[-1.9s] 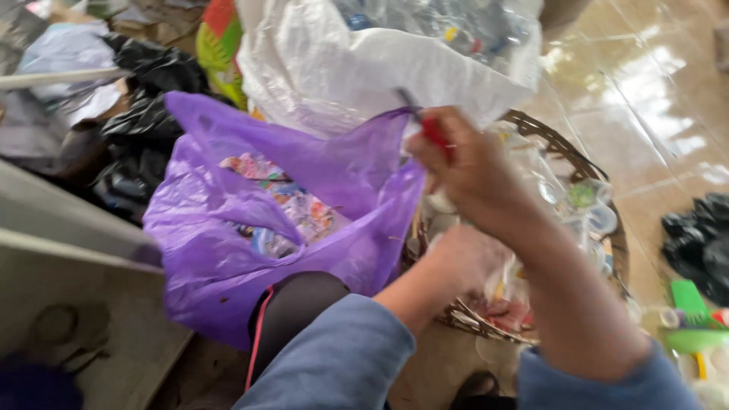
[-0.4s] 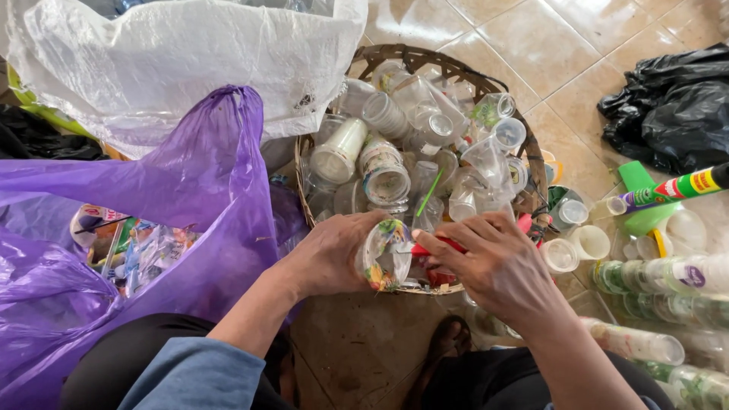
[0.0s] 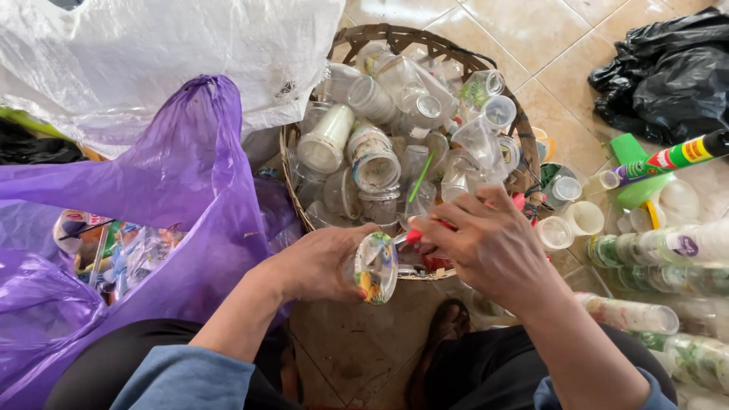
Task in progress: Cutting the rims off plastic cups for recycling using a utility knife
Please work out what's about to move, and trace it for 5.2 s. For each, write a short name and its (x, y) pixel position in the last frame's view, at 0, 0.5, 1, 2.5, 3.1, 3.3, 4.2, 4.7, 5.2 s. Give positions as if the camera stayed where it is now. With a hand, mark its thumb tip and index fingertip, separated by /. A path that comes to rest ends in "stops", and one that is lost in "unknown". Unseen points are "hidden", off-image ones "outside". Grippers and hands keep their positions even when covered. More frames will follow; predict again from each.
red utility knife: (412, 237) (404, 246) (414, 244) (409, 257) (405, 256) (410, 239) (416, 227) (424, 233) (448, 214)
clear plastic cup with colorful rim: (370, 268) (362, 254) (357, 245) (382, 299) (389, 313) (393, 309) (386, 262) (390, 274) (368, 350)
left hand: (360, 299)/(383, 244) (359, 275)/(368, 234) (350, 269)/(363, 223) (379, 335)/(402, 300) (390, 353)/(401, 312) (380, 339)/(399, 282) (392, 292)/(386, 240) (393, 306)/(404, 254) (347, 378)/(387, 357)
right hand: (432, 236)/(418, 221) (417, 248)/(412, 241) (433, 248)/(429, 241) (390, 281)/(399, 246) (394, 280)/(394, 251) (395, 266)/(395, 240) (382, 276)/(397, 231) (412, 254)/(417, 250) (440, 231)/(433, 226)

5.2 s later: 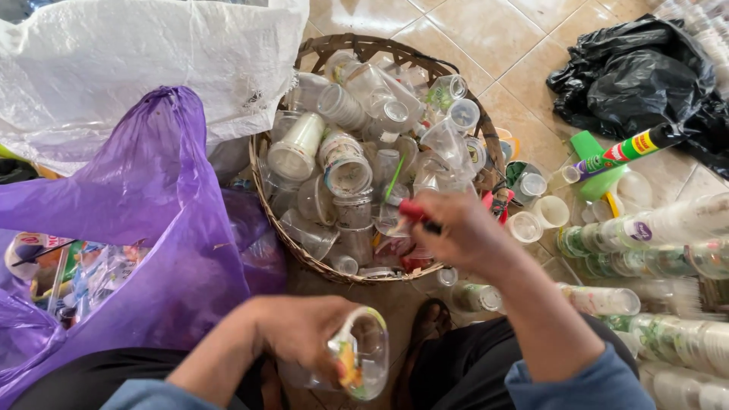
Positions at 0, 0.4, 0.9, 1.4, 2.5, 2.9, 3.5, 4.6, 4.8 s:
red utility knife: (415, 213) (419, 217) (386, 252) (380, 261) (384, 257) (381, 256) (416, 223) (412, 203) (436, 170)
clear plastic cup with colorful rim: (347, 353) (353, 280) (346, 270) (345, 269) (338, 262) (336, 261) (334, 265) (360, 253) (363, 281)
scrap of printed lid film: hidden (394, 229) (377, 277) (373, 283) hidden hidden (409, 244) (397, 221) (423, 178)
left hand: (327, 383)/(366, 359) (349, 319)/(363, 262) (365, 329)/(358, 267) (362, 323)/(359, 240) (359, 323)/(355, 225) (360, 310)/(352, 216) (354, 327)/(355, 217) (369, 274)/(364, 271) (351, 304)/(354, 312)
right hand: (409, 230)/(401, 225) (396, 244)/(395, 234) (371, 290)/(376, 286) (371, 278)/(368, 287) (366, 300)/(359, 285) (359, 281)/(371, 279) (372, 256)/(388, 265) (391, 240)/(386, 238) (405, 198)/(406, 189)

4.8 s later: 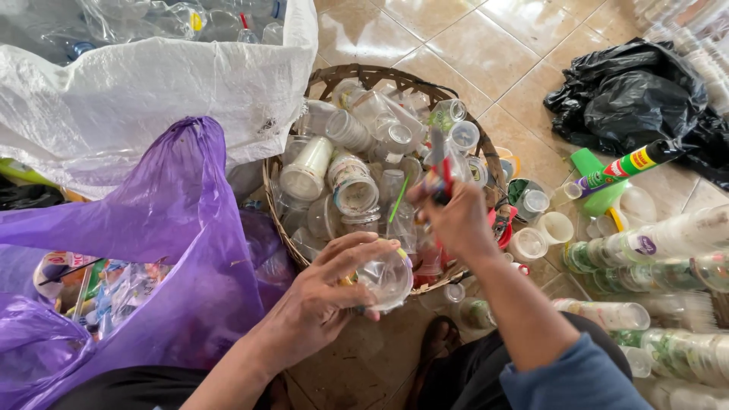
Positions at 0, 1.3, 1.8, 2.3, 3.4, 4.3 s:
red utility knife: (441, 177) (115, 238) (367, 130) (347, 260) (350, 238) (368, 181)
clear plastic cup with colorful rim: (378, 277) (301, 254) (218, 209) (303, 322) (310, 317) (307, 292)
left hand: (367, 299)/(371, 304) (324, 277)/(244, 201) (235, 216)/(151, 182) (314, 321)/(330, 268) (317, 325)/(333, 281) (319, 300)/(303, 248)
right hand: (414, 203)/(414, 195) (119, 271)/(112, 257) (329, 155)/(331, 125) (304, 282)/(306, 268) (325, 261)/(327, 264) (353, 190)/(351, 190)

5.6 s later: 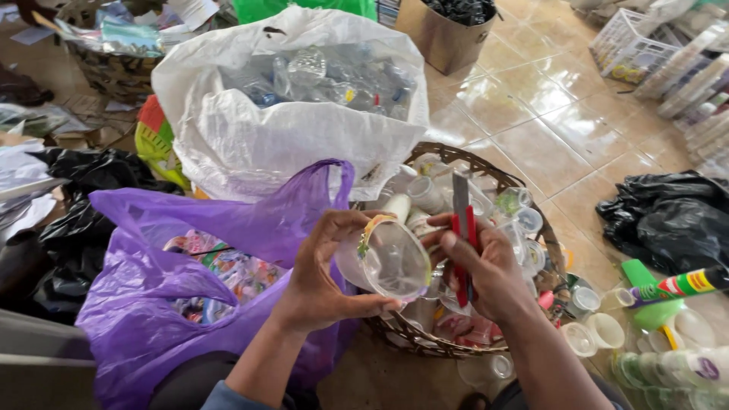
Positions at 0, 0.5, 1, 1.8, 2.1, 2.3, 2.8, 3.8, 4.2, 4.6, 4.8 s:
red utility knife: (462, 231) (451, 251) (490, 239) (536, 251) (496, 268) (498, 271) (494, 273) (480, 264) (466, 273) (480, 267) (443, 261)
clear plastic cup with colorful rim: (383, 260) (419, 282) (439, 274) (428, 258) (437, 278) (437, 283) (435, 268) (428, 304) (433, 308) (396, 278) (410, 291)
left hand: (394, 308)/(368, 227) (414, 286)/(423, 234) (435, 313)/(430, 240) (411, 261)/(404, 230) (425, 289)/(424, 239) (417, 293)/(423, 245) (400, 272)/(395, 220) (392, 264)/(405, 262) (397, 266)/(406, 269) (357, 243)/(375, 252) (373, 248)/(387, 251)
right hand: (447, 241)/(435, 225) (418, 280)/(432, 249) (452, 257)/(466, 231) (496, 242)/(500, 227) (500, 295)/(484, 280) (483, 316)/(486, 296) (456, 315)/(443, 280) (486, 255)/(478, 246) (422, 288)/(465, 247) (428, 265)/(457, 232) (394, 282)/(418, 251)

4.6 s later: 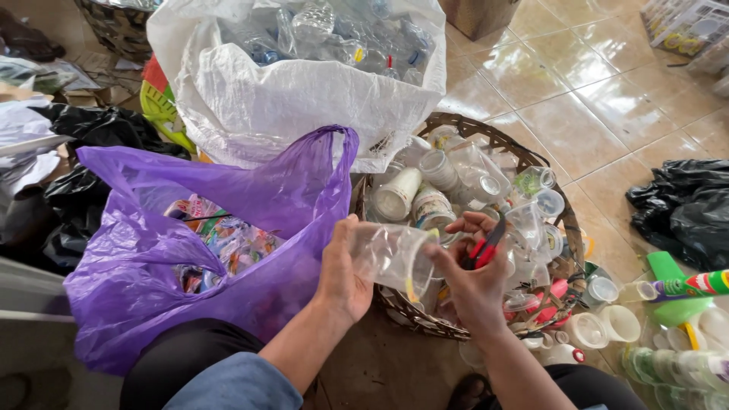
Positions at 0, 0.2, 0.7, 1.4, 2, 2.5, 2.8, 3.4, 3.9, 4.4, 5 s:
red utility knife: (483, 249) (444, 242) (451, 247) (474, 248) (474, 247) (423, 277) (424, 280) (425, 283) (428, 276) (430, 288) (445, 280)
clear plastic cup with colorful rim: (393, 257) (406, 271) (417, 282) (414, 264) (391, 259) (374, 246) (376, 250) (370, 238) (368, 239) (368, 238) (388, 256)
left hand: (355, 220)/(373, 230) (369, 226)/(384, 230) (390, 238)/(392, 241) (420, 289)/(413, 224) (411, 280)/(399, 224) (388, 244)/(373, 207) (381, 232)/(377, 210) (373, 222)/(364, 198) (375, 228)/(360, 201) (390, 255)/(361, 210) (407, 282)/(383, 236)
right hand: (427, 246)/(460, 213) (391, 262)/(419, 231) (412, 259)/(424, 234) (431, 251)/(444, 240) (459, 257)/(460, 234) (431, 292)/(415, 283) (427, 291)/(410, 285) (421, 304)/(413, 288) (427, 292)/(427, 276) (413, 293)/(425, 263) (421, 285)/(417, 270)

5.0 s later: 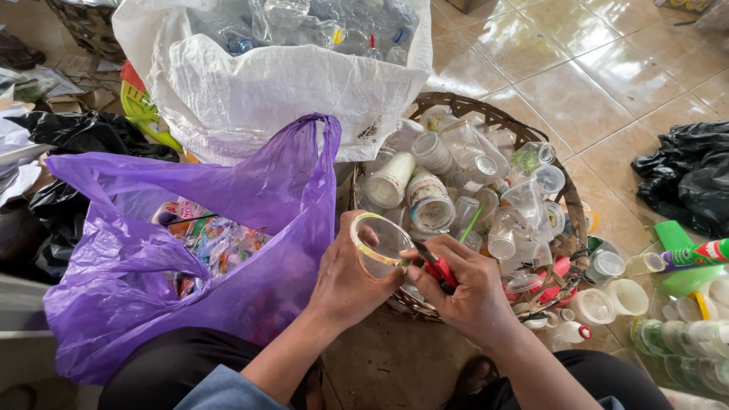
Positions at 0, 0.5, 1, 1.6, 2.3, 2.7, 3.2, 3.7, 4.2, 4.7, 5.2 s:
red utility knife: (436, 266) (433, 272) (422, 269) (425, 264) (424, 259) (425, 260) (422, 266) (415, 280) (414, 283) (417, 280) (415, 276)
clear plastic cup with colorful rim: (379, 245) (388, 253) (382, 247) (381, 248) (376, 250) (377, 251) (381, 256) (379, 281) (384, 289) (375, 284) (380, 299)
left hand: (400, 270)/(373, 224) (405, 273)/(381, 236) (402, 266)/(379, 234) (398, 269)/(371, 236) (401, 261)/(370, 232) (401, 266)/(369, 237) (408, 281)/(375, 248) (393, 320)/(388, 284) (392, 331)/(391, 293) (395, 319)/(388, 286) (401, 340)/(396, 298)
right hand: (412, 273)/(407, 257) (417, 278)/(416, 275) (411, 276)/(408, 271) (405, 270)/(411, 263) (407, 261)/(409, 253) (408, 265)/(416, 252) (416, 270)/(420, 272) (396, 295)/(411, 308) (397, 291)/(402, 293) (397, 292)/(405, 292) (400, 290)/(415, 304)

